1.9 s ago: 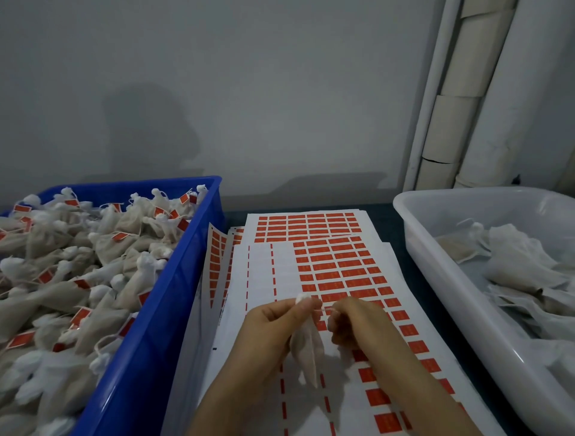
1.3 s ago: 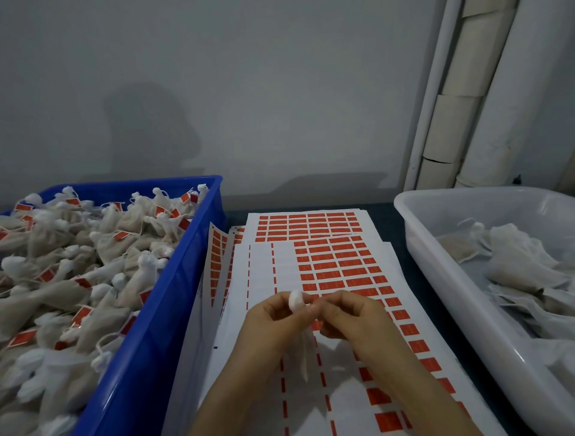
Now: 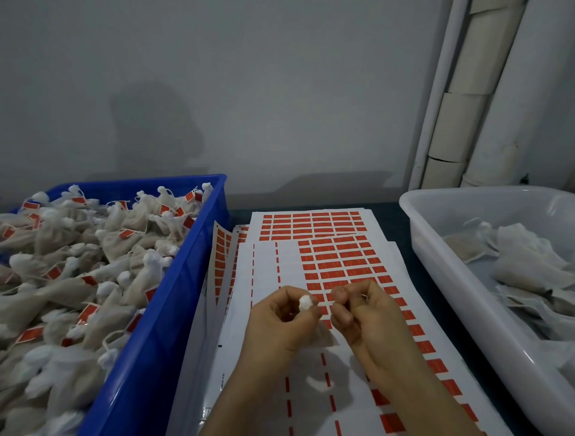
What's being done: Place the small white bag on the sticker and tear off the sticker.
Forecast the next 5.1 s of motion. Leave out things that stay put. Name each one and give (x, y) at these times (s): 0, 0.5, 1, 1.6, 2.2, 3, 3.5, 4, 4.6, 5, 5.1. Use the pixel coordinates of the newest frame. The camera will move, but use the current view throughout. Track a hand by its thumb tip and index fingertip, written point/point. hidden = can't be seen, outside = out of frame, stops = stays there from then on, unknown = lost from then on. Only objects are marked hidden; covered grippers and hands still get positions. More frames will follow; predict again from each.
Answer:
small white drawstring bag: (310, 336) (321, 373) (323, 372) (324, 374) (317, 371) stops
red sticker: (332, 324) (332, 324) (332, 324) (332, 324) (332, 324) (326, 322) (324, 324) (327, 324) (347, 308) (330, 293) (325, 287)
left hand: (316, 296)/(318, 299) (326, 305)/(332, 306) (334, 324)/(338, 322) (324, 307)/(333, 315) (306, 300)/(308, 311) (304, 301)/(308, 316) (305, 304)/(310, 311) (305, 303)/(308, 313) (304, 297)/(311, 299) stops
right hand: (342, 284)/(332, 293) (327, 287)/(325, 294) (328, 288)/(335, 297) (333, 284)/(329, 293) (309, 325)/(314, 303) (309, 322)/(312, 305) (310, 321)/(312, 304) (308, 319)/(314, 312) (352, 290)/(354, 294) (339, 283)/(333, 289) (334, 286)/(331, 291)

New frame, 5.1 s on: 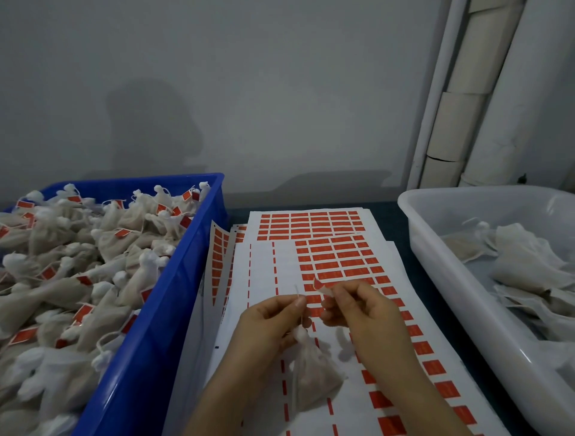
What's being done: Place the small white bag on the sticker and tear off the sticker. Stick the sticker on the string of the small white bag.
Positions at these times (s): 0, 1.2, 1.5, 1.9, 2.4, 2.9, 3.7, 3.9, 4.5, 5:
red sticker: (323, 288) (314, 305) (314, 305) (315, 305) (314, 308) (315, 307) (312, 303) (316, 306) (320, 304) (318, 299)
left hand: (302, 295)/(309, 296) (310, 299)/(318, 298) (312, 303)/(322, 302) (312, 303)/(322, 302) (309, 303)/(320, 301) (307, 295)/(325, 299) (311, 295)/(309, 282) (319, 302)/(310, 286) (321, 303)/(313, 299) (318, 307)/(319, 292)
right hand: (332, 286)/(329, 291) (313, 299)/(320, 277) (313, 301)/(320, 281) (314, 301)/(319, 279) (310, 303)/(319, 281) (315, 301)/(323, 281) (322, 290)/(326, 287) (319, 294)/(323, 297) (325, 292)/(332, 301) (319, 295)/(325, 293)

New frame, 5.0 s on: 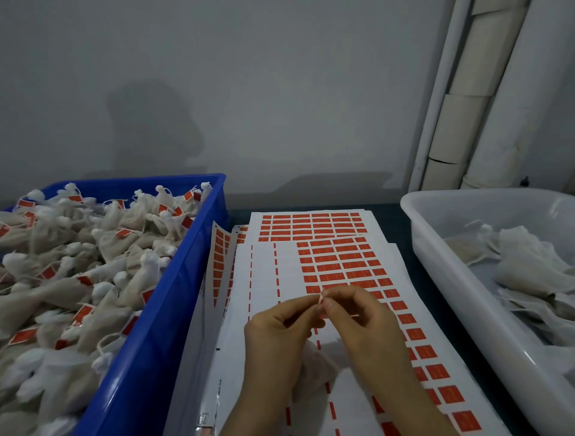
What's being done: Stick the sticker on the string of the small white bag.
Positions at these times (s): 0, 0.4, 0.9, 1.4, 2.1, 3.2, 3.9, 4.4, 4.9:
red sticker: (322, 301) (321, 301) (324, 298) (322, 298) (321, 298) (313, 311) (318, 300) stops
left hand: (321, 309)/(322, 294) (315, 300)/(321, 295) (316, 300)/(322, 293) (312, 296)/(318, 291) (310, 293)/(316, 291) (308, 301)/(312, 308) (309, 292)/(313, 292) (305, 291)/(310, 294) (310, 291)/(313, 291)
right hand: (322, 297)/(328, 296) (320, 298)/(330, 285) (325, 296)/(330, 293) (325, 295)/(336, 275) (325, 296)/(342, 274) (315, 303)/(317, 311) (316, 301)/(320, 303) stops

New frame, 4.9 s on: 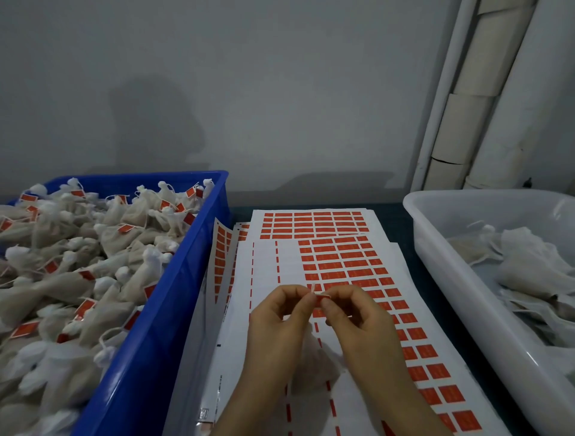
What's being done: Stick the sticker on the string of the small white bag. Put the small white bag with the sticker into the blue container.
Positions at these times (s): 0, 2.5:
small white drawstring bag: (315, 362) (99, 311)
red sticker: (320, 298) (79, 322)
left hand: (311, 289)/(314, 289) (155, 255)/(124, 228)
right hand: (320, 298)/(322, 301) (339, 292)/(329, 302)

